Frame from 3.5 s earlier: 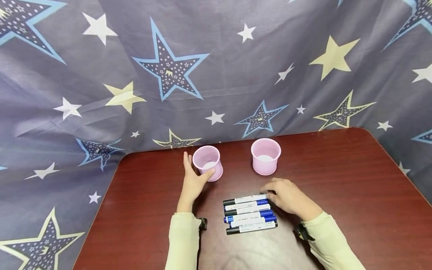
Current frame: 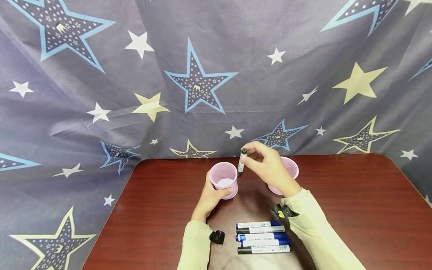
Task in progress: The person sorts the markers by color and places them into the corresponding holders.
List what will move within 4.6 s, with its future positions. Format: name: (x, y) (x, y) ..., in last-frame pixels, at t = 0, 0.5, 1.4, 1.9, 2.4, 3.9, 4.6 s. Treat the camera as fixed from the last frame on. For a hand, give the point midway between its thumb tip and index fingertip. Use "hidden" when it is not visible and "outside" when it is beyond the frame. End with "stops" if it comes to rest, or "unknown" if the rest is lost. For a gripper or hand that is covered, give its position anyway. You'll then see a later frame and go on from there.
white marker with black cap: (242, 163) (229, 160) (222, 165) (219, 171) stops
right hand: (236, 156) (223, 153) (215, 157) (211, 163) (212, 163) (280, 224) (280, 227)

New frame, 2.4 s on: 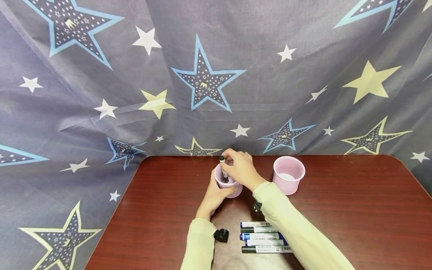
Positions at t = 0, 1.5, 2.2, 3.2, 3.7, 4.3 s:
white marker with black cap: (263, 229) (263, 229) (263, 229) (275, 228) (284, 227) (306, 214)
right hand: (217, 161) (285, 224) (285, 227) (288, 230) (299, 226) (297, 204)

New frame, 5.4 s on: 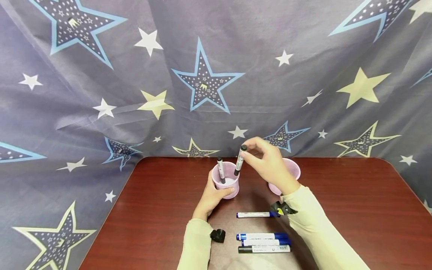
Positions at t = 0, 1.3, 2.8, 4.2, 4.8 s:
white marker with black cap: (240, 160) (229, 170) stops
white marker with black cap: (265, 249) (265, 249) (265, 249) (271, 254) (297, 248)
right hand: (236, 151) (223, 160) (275, 233) (286, 254) (287, 243)

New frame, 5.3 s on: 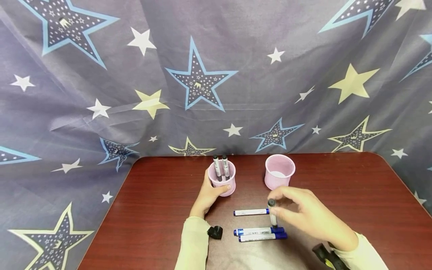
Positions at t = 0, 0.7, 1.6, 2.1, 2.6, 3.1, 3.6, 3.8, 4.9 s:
white marker with black cap: (273, 214) (232, 161) (220, 174) stops
left hand: (217, 175) (218, 174) (217, 175) (217, 174) (218, 174) (218, 174) (217, 175) (215, 178) (236, 212)
right hand: (264, 206) (227, 152) (214, 170) (213, 170) (230, 162) (281, 162) (272, 171) stops

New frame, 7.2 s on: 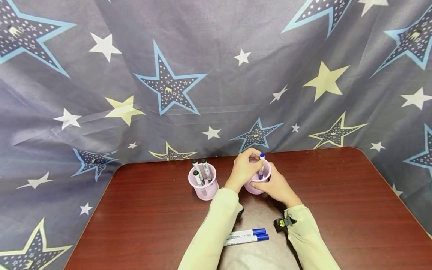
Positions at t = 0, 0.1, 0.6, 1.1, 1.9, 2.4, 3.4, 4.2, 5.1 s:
white marker with blue cap and blue label: (242, 233) (242, 233) (242, 233) (242, 233) (241, 221) (241, 219) (226, 209) (225, 208) (240, 185)
left hand: (256, 159) (257, 158) (248, 150) (228, 211) (218, 223) (219, 219) (221, 203) (222, 203) (235, 177)

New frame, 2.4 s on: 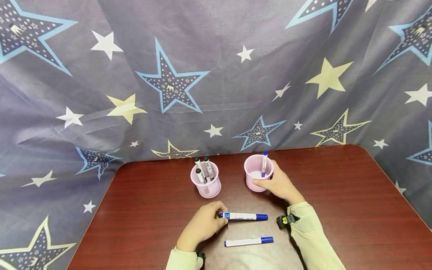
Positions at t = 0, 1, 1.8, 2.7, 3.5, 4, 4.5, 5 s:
white marker with blue cap and blue label: (244, 217) (228, 206) (228, 206) (242, 183) (252, 158) (253, 163) stops
left hand: (221, 217) (224, 201) (224, 201) (237, 175) (246, 150) (247, 156) (248, 151) (237, 161)

